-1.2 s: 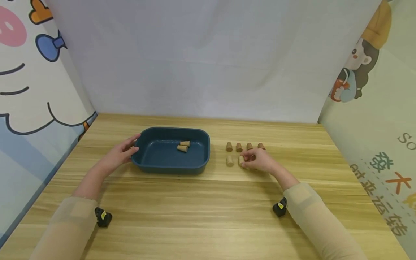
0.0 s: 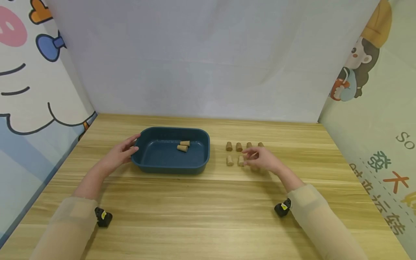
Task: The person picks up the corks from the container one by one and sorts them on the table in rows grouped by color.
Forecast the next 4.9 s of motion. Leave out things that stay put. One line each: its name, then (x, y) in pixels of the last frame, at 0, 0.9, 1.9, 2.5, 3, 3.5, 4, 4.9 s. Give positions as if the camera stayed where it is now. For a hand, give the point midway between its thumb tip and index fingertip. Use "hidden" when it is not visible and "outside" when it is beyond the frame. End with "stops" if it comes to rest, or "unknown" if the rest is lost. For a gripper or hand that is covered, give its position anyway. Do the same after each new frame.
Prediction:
right hand: (239, 156) (223, 144) (192, 141) (184, 143) (183, 146) (183, 149) (182, 152) (177, 152)

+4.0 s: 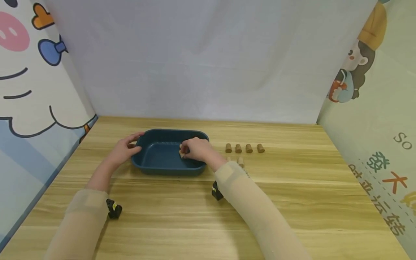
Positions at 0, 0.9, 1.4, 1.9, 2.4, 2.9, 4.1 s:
light tan cork: (182, 153) (177, 155) (174, 153) (179, 147) (189, 141) (205, 144) (243, 153)
right hand: (181, 153) (176, 154) (174, 151) (179, 146) (190, 142) (204, 144) (240, 153)

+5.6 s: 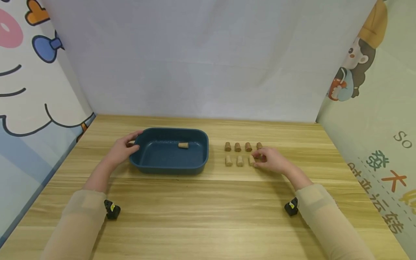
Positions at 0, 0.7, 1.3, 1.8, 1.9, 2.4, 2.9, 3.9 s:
right hand: (247, 159) (247, 159) (246, 158) (243, 147) (241, 144) (225, 136) (208, 130) (183, 138)

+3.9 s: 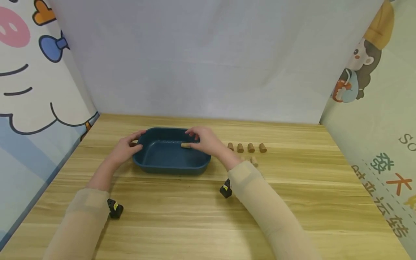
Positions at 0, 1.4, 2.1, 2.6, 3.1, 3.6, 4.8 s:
light tan cork: (186, 145) (186, 147) (185, 138) (192, 133) (199, 129) (212, 126) (252, 140)
right hand: (186, 138) (183, 146) (183, 137) (188, 132) (195, 129) (207, 127) (245, 140)

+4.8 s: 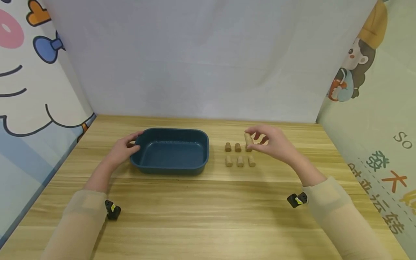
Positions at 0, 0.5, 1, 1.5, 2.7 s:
light tan cork: (249, 139) (258, 152) (263, 159) stops
right hand: (242, 140) (251, 150) (257, 156) stops

